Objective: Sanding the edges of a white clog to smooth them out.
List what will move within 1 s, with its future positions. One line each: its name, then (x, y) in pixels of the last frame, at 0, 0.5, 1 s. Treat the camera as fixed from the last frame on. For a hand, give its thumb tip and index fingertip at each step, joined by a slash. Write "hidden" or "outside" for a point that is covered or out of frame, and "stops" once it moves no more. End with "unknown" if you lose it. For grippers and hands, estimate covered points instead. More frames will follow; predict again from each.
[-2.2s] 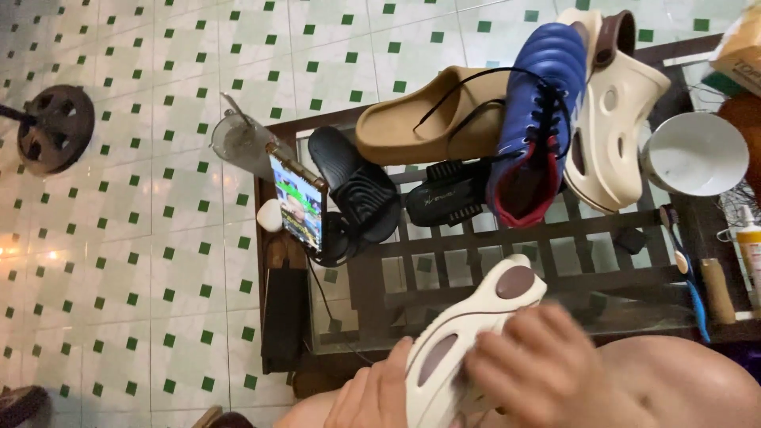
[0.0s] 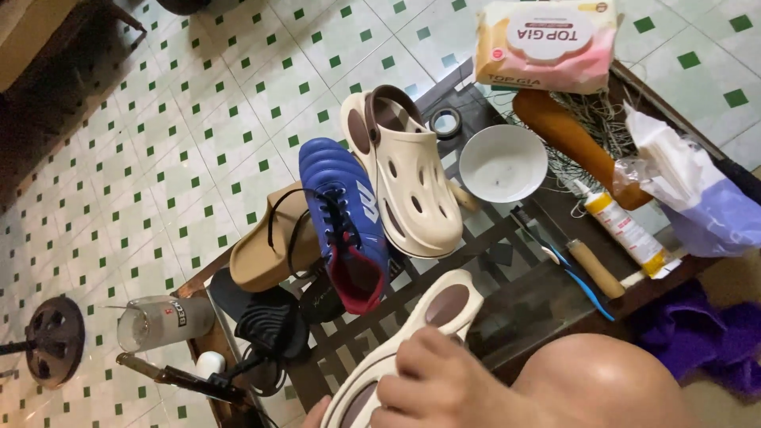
white clog with brown side patches: (398, 357) (375, 355) (357, 376)
right hand: (374, 398)/(415, 409) (356, 384)/(390, 392) outside

